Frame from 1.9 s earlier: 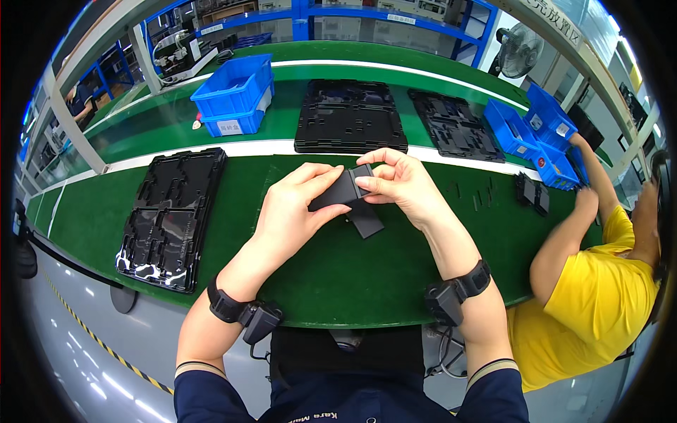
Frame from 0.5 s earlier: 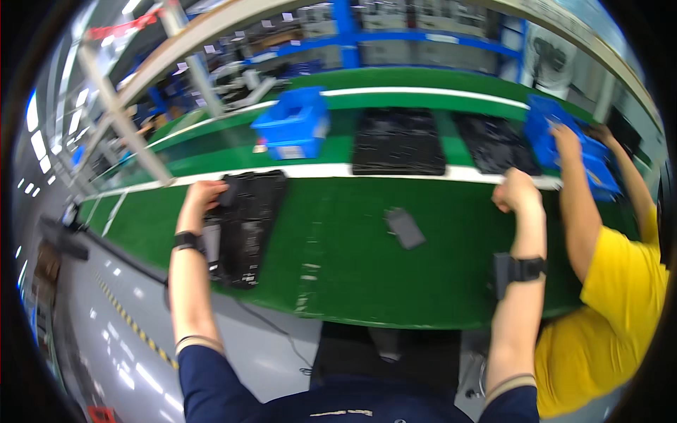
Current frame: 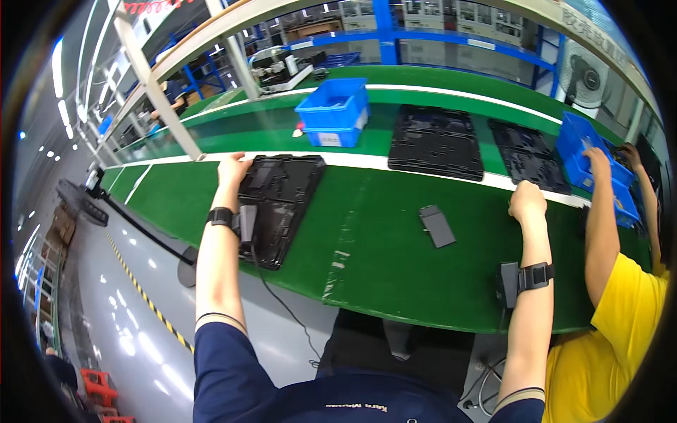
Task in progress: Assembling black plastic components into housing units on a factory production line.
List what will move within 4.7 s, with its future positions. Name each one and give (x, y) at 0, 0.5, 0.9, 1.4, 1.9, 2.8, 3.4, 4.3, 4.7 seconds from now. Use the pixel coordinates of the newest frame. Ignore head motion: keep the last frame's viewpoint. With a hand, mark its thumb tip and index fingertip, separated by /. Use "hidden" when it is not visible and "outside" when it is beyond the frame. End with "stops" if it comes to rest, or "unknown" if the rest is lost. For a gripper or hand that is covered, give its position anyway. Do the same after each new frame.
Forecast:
black plastic housing: (437, 226) (437, 226) (442, 224) (438, 208) (433, 205) (432, 212) (425, 215) (431, 200) (430, 209)
thin black plastic strip: hidden hidden (460, 193) (450, 175) (442, 182) (437, 188) hidden hidden hidden
left hand: (251, 162)/(242, 156) (430, 230)/(413, 200) (434, 234)/(429, 206) (433, 204)/(434, 195) (430, 205)/(431, 187) (428, 210)/(429, 191) (425, 214)/(428, 199) (427, 218)/(434, 185) (421, 199)/(423, 201)
right hand: (518, 205)/(521, 196) (471, 210)/(472, 204) (467, 207)/(465, 198) (455, 183)/(455, 179) (449, 183)/(447, 185) (440, 188)/(441, 197) (439, 198)/(442, 204) (441, 198)/(443, 186) (439, 209)/(440, 200)

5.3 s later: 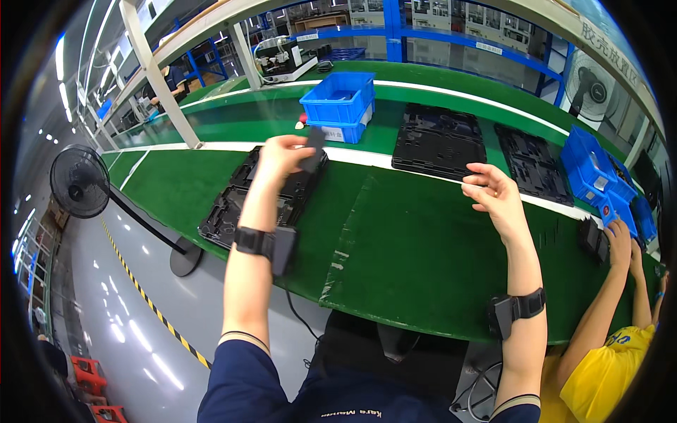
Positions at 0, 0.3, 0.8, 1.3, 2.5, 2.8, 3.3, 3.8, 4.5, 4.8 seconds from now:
black plastic housing: (313, 148) (291, 172) stops
black tray with housings: (532, 163) (532, 163) (532, 163) (532, 163) (529, 164) (519, 129) (368, 82) (340, 94) stops
left hand: (311, 151)/(307, 144) (292, 172)/(286, 164) (288, 162)/(299, 148) (399, 207)/(406, 191) (505, 164)/(501, 157) (490, 133)/(486, 122) (322, 95)/(323, 85) (273, 102)/(266, 108) (480, 216)/(487, 180) (566, 222)/(561, 206)
right hand: (465, 188)/(469, 167) (452, 204)/(451, 190) (486, 160)/(506, 152) (567, 177)/(572, 181) (561, 183)/(557, 188) (559, 154)/(555, 157) (421, 92)/(424, 94) (396, 121)/(396, 129) (509, 212)/(518, 205) (606, 221)/(606, 222)

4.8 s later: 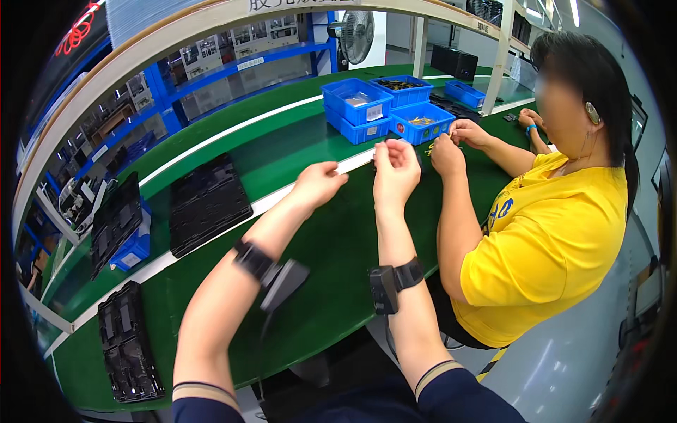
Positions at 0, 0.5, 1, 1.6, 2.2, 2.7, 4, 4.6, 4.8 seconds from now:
black plastic housing: hidden hidden hidden (207, 270) (188, 277) (191, 277) (216, 277) (221, 296) (219, 292)
thin black plastic strip: (387, 143) (412, 140) (403, 142) (334, 148) (218, 257) (215, 255) (217, 251) (224, 270) hidden
left hand: (346, 177)/(335, 165) (380, 162)/(375, 166) (392, 170)/(386, 172) (211, 274)/(211, 266) (196, 289)/(181, 271) (196, 289)/(180, 272) (219, 285)/(217, 267) (223, 305)/(227, 288) (220, 301)/(224, 286)
right hand: (380, 144)/(383, 143) (405, 142)/(410, 144) (397, 148)/(405, 146) (327, 160)/(336, 142) (228, 259)/(221, 251) (223, 257)/(221, 250) (220, 252)/(224, 253) (230, 275)/(238, 274) (231, 276)/(231, 270)

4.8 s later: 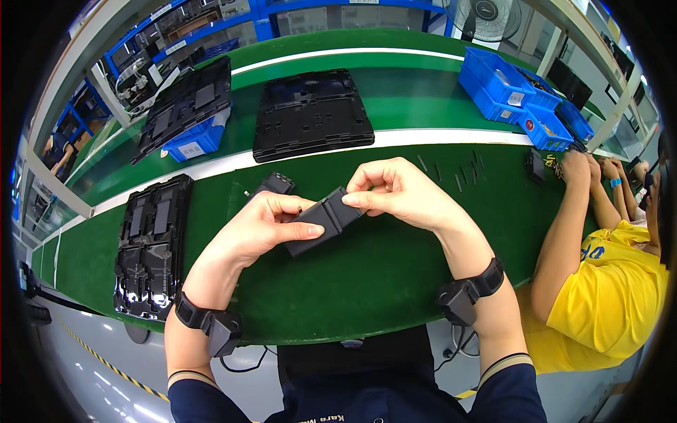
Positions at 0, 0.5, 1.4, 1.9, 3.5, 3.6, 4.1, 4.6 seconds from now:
black plastic housing: (323, 222) (321, 200) (330, 225) (336, 207) (132, 269) (134, 274) (132, 276) (128, 280)
left hand: (322, 234)/(330, 215) (318, 229)/(326, 183) (315, 213)/(319, 209) (331, 222)/(333, 211) (130, 271)/(124, 257) (131, 274)/(124, 262) (120, 265)/(117, 245) (278, 202)/(256, 180)
right hand: (349, 207)/(349, 200) (345, 191)/(347, 173) (339, 225)/(341, 208) (362, 160)/(363, 154) (334, 215)/(326, 210) (334, 218)/(326, 214) (391, 138)/(398, 147) (399, 166)/(410, 165)

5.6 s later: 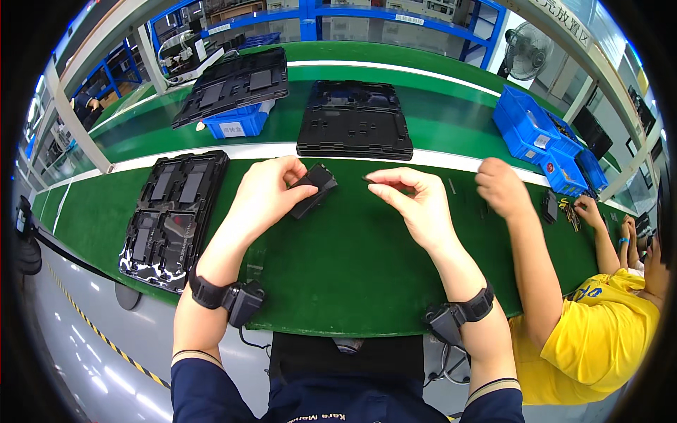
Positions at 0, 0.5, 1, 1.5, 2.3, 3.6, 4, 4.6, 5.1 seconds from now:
black plastic housing: (312, 189) (348, 214) (347, 225) (346, 245) (346, 207) (352, 241) (168, 238) (170, 250) (170, 250)
thin black plastic strip: (368, 180) (367, 185) (366, 199) (358, 217) hidden hidden hidden hidden hidden
left hand: (314, 198)/(303, 183) (356, 218)/(355, 202) (355, 229)/(354, 211) (355, 249)/(359, 231) (342, 232)/(354, 189) (343, 243)/(348, 227) (167, 237)/(164, 223) (162, 259)/(155, 243) (162, 280)/(153, 260)
right hand: (375, 191)/(372, 177) (377, 185)/(372, 184) (375, 201)/(372, 204) (366, 220)/(367, 222) (371, 201)/(381, 181) (365, 241)/(360, 215) (380, 201)/(377, 182) (398, 155)/(413, 137) (388, 139)/(402, 131)

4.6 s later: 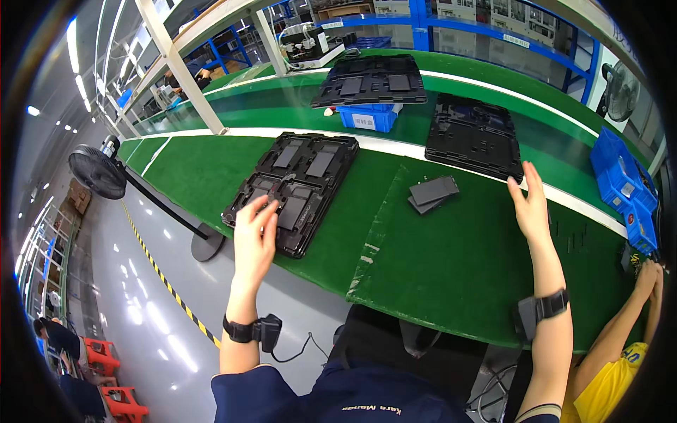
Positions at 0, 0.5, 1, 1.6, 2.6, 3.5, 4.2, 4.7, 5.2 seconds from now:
black tray with housings: (370, 80) (370, 80) (370, 80) (370, 80) (370, 80) (370, 80) (370, 80) (378, 74) (385, 77)
empty black tray: (474, 134) (467, 133) (477, 139) (490, 103) (279, 168) (297, 184) (304, 186) stops
left hand: (275, 220)/(272, 204) (270, 238)/(267, 218) (290, 243)/(282, 221) (299, 226)/(295, 204) (226, 187)/(233, 169) (308, 224)/(300, 190) (363, 124)/(336, 91) (341, 84)/(317, 79) (432, 201)/(423, 176)
right hand: (509, 179)/(522, 165) (501, 162)/(513, 157) (513, 166)/(529, 155) (539, 141)/(553, 132) (371, 215)/(365, 211) (369, 226)/(364, 225) (359, 257)/(356, 254) (358, 256)/(356, 252) (473, 261)/(475, 263)

